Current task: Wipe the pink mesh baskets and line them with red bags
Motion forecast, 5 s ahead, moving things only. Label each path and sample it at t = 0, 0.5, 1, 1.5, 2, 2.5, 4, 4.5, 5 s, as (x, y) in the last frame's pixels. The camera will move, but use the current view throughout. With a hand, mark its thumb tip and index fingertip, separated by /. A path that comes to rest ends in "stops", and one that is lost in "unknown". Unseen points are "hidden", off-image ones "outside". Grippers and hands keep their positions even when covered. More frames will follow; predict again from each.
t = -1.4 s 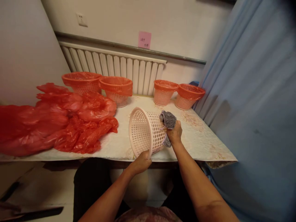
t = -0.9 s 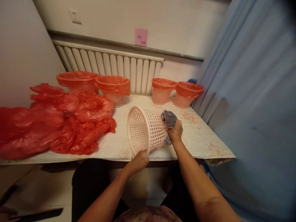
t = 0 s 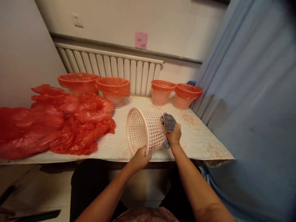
gray cleaning cloth: (168, 124) (169, 127) (169, 128) (171, 133) (147, 144) (166, 122) (152, 133) (179, 128) (154, 144)
left hand: (151, 154)/(157, 147) (152, 149)/(156, 142) (148, 153)/(155, 145) (146, 154)/(154, 147) (147, 153)/(152, 150) (144, 152)/(152, 146) (152, 147)/(155, 135) (152, 151)/(157, 139) (151, 153)/(156, 143)
right hand: (167, 127)/(169, 124) (169, 129)/(169, 127) (168, 131)/(169, 128) (170, 136)/(170, 133) (146, 143)/(147, 138) (166, 123)/(167, 121) (151, 134)/(150, 133) (176, 130)/(176, 129) (152, 143)/(152, 140)

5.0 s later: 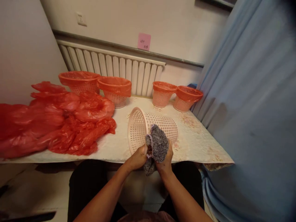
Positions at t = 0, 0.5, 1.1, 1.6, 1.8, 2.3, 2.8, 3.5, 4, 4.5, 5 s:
gray cleaning cloth: (157, 146) (157, 124) (180, 132) (163, 132) (153, 131) (154, 135) (180, 128) (154, 138) (175, 125) (163, 146) (151, 131)
left hand: (154, 155)/(159, 145) (146, 156)/(156, 148) (144, 162)/(157, 154) (151, 163)/(156, 163) (146, 165)/(154, 161) (157, 149)/(158, 136) (156, 152)/(159, 141) (152, 159)/(159, 152) (145, 162)/(158, 152) (149, 159)/(157, 152) (146, 163)/(154, 161)
right hand: (155, 145)/(155, 142) (156, 125)/(156, 124) (177, 136)/(178, 134) unknown

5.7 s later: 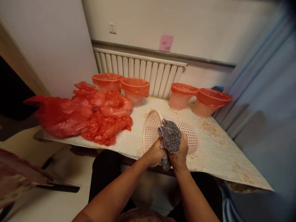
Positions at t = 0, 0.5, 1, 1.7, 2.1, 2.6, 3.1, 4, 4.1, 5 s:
gray cleaning cloth: (170, 138) (171, 146) (171, 148) (198, 139) (184, 156) (173, 138) (175, 136) (178, 132) (184, 131) (172, 148)
left hand: (174, 151)/(173, 137) (174, 161)/(174, 147) (173, 164)/(176, 154) (170, 162)/(175, 151) (171, 162)/(175, 150) (168, 159)/(174, 149) (164, 161)/(173, 152) (167, 158)/(174, 150) (166, 159)/(174, 150) (168, 153)/(172, 149)
right hand: (168, 138)/(169, 138) (168, 147)/(167, 146) (167, 149)/(168, 146) (193, 141)/(195, 141) (178, 157)/(184, 152) (170, 138)/(172, 137) unknown

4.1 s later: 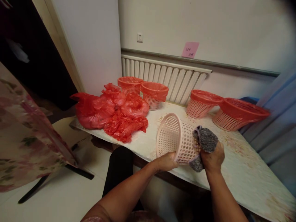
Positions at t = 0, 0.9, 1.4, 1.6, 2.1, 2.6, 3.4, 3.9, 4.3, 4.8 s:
gray cleaning cloth: (205, 141) (191, 157) (197, 137) (212, 140) (213, 156) (185, 153) (199, 144) (198, 147) (198, 149) (197, 150)
left hand: (183, 167)/(192, 160) (186, 162)/(191, 158) (174, 167)/(186, 161) (173, 169)/(187, 164) (181, 159)/(185, 150) (181, 163)/(184, 156) (180, 156)/(180, 150) (175, 154)/(176, 149) (173, 155)/(175, 149) (173, 155)/(175, 152)
right hand: (203, 143)/(205, 142) (191, 156)/(191, 151) (199, 139)/(198, 135) (212, 142)/(212, 140) (211, 158)/(213, 153) (187, 151)/(185, 144) (197, 146)/(199, 143) (197, 146)/(197, 144) (198, 148)/(197, 145) (197, 150)/(197, 144)

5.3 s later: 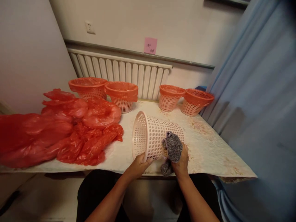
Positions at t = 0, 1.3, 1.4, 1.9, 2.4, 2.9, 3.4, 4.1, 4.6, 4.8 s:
pink mesh basket: (154, 136) (145, 126) (145, 127) (148, 127) (149, 128) (148, 128) (147, 128) (146, 129) (149, 131) (149, 131)
gray cleaning cloth: (173, 148) (154, 133) (153, 132) (171, 114) (174, 126) (156, 121) (158, 117) (163, 137) (181, 128) (179, 134)
left hand: (154, 159)/(157, 153) (147, 145)/(150, 148) (146, 148)/(151, 149) (143, 153)/(151, 149) (142, 155)/(152, 150) (143, 154)/(151, 151) (145, 150)/(151, 150) (149, 156)/(154, 141) (148, 157)/(156, 152) (148, 157)/(156, 151)

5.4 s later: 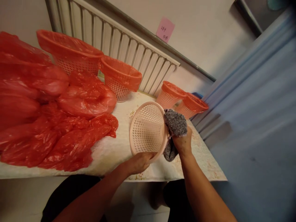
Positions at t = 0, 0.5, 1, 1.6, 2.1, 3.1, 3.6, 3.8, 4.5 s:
gray cleaning cloth: (175, 126) (173, 132) (189, 132) (174, 128) (173, 140) (176, 151) (175, 122) (175, 125) (186, 128)
left hand: (150, 161)/(161, 157) (154, 159)/(164, 149) (151, 161)/(164, 153) (148, 160)/(161, 153) (153, 163)/(165, 150) (153, 163)/(165, 155) (150, 162)/(163, 156) (152, 162)/(163, 155) (155, 167)/(166, 157)
right hand: (171, 125)/(171, 125) (168, 131)/(168, 130) (187, 134)/(186, 134) (171, 127)/(172, 126) (168, 139)/(170, 137) (172, 150)/(173, 149) (172, 121)/(172, 121) (171, 124)/(171, 124) (186, 129)/(185, 129)

